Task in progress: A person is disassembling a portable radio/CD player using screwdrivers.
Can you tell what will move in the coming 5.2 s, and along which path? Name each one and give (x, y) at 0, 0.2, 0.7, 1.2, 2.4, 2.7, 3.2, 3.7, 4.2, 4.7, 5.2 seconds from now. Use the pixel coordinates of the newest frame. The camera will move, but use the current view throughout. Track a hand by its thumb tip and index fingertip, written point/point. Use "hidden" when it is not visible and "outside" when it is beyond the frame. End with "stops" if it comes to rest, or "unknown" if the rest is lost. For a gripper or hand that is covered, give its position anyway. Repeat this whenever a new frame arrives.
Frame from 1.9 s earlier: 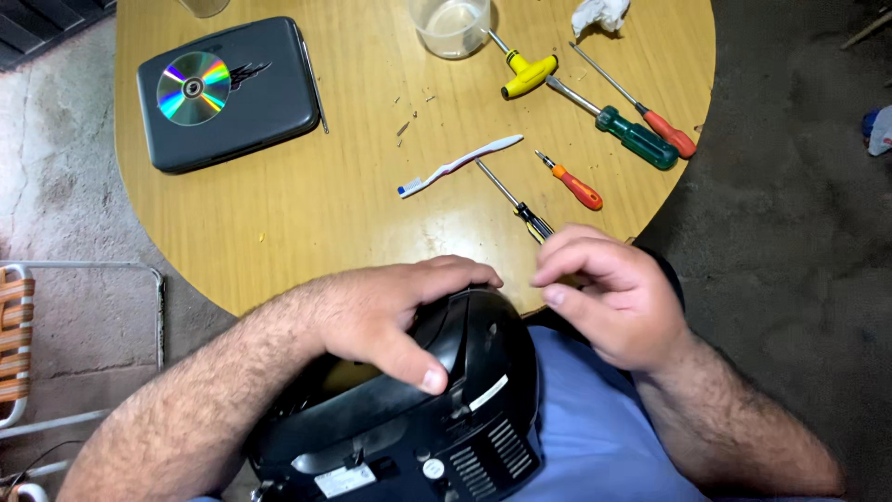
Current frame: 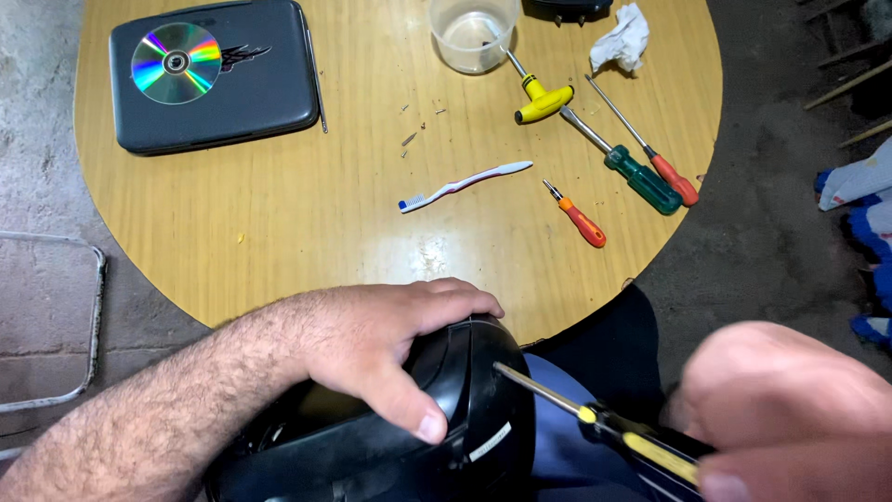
black portable radio/CD player: (383, 432) (378, 444) (378, 452) (380, 455) (378, 466) (379, 464) (379, 475) (383, 465) (384, 472) (377, 500) (384, 487)
yellow and black screwdriver: (613, 430) (556, 482) (541, 450) (528, 423) (558, 462) (577, 472) outside (542, 440) (535, 481) outside outside
left hand: (434, 433)/(498, 321) (441, 420)/(498, 315) (455, 385)/(499, 321) (458, 374)/(514, 312) (450, 424)/(514, 350) (449, 413)/(518, 341) (456, 429)/(526, 351) (456, 405)/(523, 334) (465, 415)/(527, 342) (465, 458)/(529, 350) (467, 436)/(524, 349)
right hand: (767, 410)/(746, 339) outside/(510, 461) outside (510, 492)/(521, 448) outside/(520, 491) outside/(546, 498) outside outside/(547, 474) outside/(569, 479) outside outside

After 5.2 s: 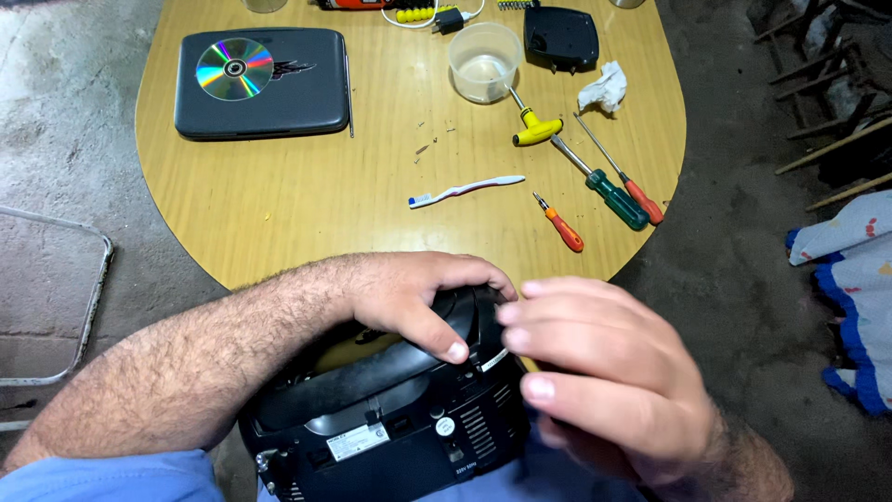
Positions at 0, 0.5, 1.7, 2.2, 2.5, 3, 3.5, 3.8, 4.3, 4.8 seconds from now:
black portable radio/CD player: (386, 402) (386, 397) (393, 388) (424, 319) (432, 345) (475, 344) (462, 332) (415, 339) (378, 284) (398, 238)
yellow and black screwdriver: (527, 360) (525, 344) (738, 350) (548, 302) (526, 309) (567, 330) (563, 275) (532, 302) (570, 252) (539, 151)
left hand: (459, 360)/(509, 306) (455, 358)/(509, 302) (440, 384)/(510, 309) (416, 340)/(506, 290) (426, 377)/(531, 256) (446, 412)/(532, 262) (469, 343)/(532, 220) (428, 343)/(505, 252) (404, 281)/(469, 233) (401, 243)/(431, 203)
right hand: (549, 434)/(529, 385) (561, 451)/(520, 377) (829, 410)/(775, 336) (514, 327)/(517, 281) (548, 339)/(476, 281) (568, 406)/(506, 268) (586, 303)/(502, 233) (543, 324)/(475, 273) (567, 285)/(541, 244) (560, 187)/(552, 176)

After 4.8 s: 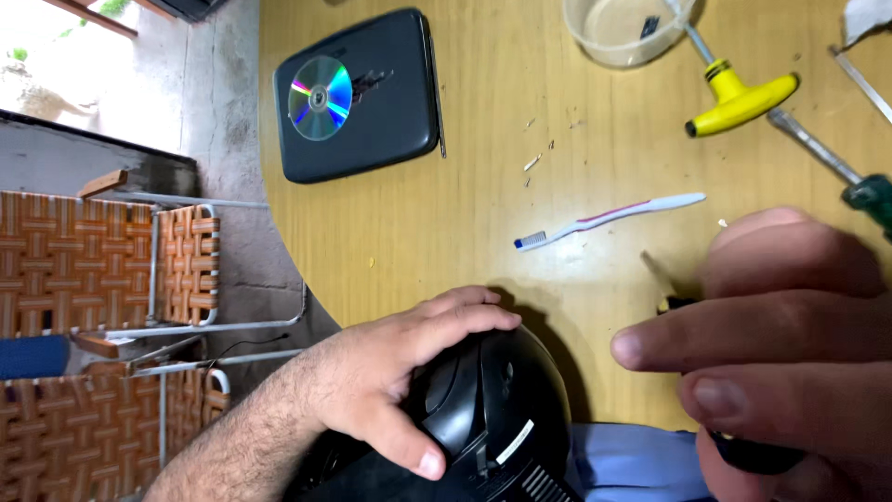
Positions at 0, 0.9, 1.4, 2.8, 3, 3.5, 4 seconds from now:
black portable radio/CD player: (446, 432) (470, 443) (410, 483) (419, 501) (421, 481) (425, 477) (426, 485)
yellow and black screwdriver: (690, 328) (639, 458) outside hidden outside outside outside
left hand: (436, 473)/(513, 324) (456, 471)/(533, 327) (461, 474)/(542, 332) (452, 462)/(531, 333) (459, 449)/(530, 323) (460, 448)/(524, 319) (460, 457)/(530, 320)
right hand: (730, 443)/(712, 409) outside outside outside outside outside/(535, 458) outside/(533, 490)

